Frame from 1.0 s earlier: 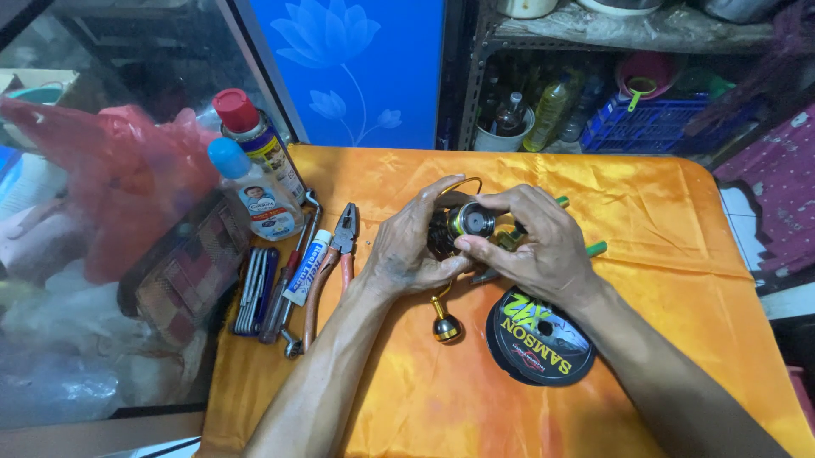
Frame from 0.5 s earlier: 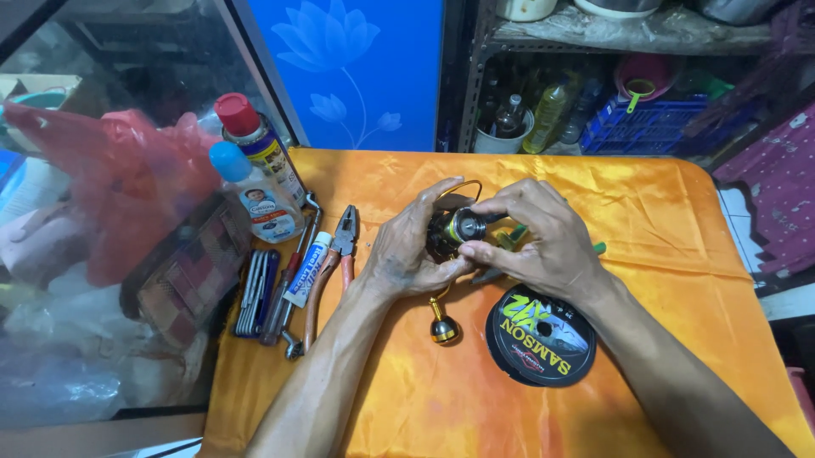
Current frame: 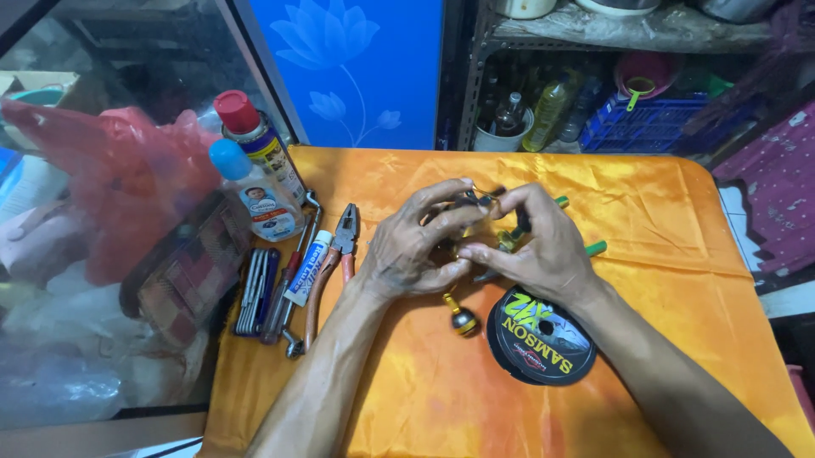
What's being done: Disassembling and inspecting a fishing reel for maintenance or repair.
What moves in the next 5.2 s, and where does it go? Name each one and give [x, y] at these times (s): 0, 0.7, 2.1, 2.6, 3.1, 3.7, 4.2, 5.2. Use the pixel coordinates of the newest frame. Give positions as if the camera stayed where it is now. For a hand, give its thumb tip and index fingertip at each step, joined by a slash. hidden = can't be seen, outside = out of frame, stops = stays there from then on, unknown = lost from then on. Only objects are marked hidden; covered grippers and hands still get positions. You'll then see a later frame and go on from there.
right hand: [469, 251]/[495, 207] [502, 208]/[529, 168] [489, 234]/[477, 218] [488, 239]/[471, 228] [486, 229]/[467, 207] [471, 204]/[494, 222] [482, 232]/[469, 220] [478, 224]/[482, 218]

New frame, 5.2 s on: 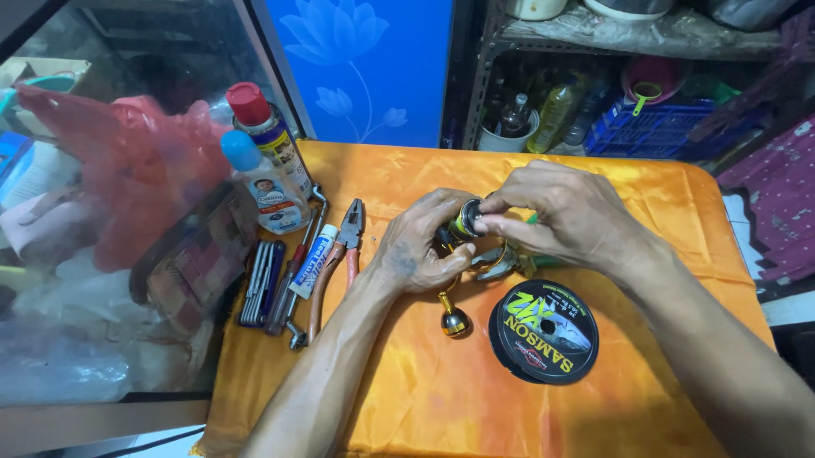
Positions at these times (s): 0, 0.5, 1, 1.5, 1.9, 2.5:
left hand: [478, 248]/[479, 208] [475, 244]/[480, 190] [474, 247]/[470, 179] [479, 247]/[476, 202] [478, 250]/[468, 181] [456, 249]/[445, 160]
right hand: [484, 223]/[488, 217] [534, 302]/[548, 296] [598, 417]/[605, 404] [476, 220]/[477, 208] [482, 222]/[485, 211] [525, 402]/[496, 271]

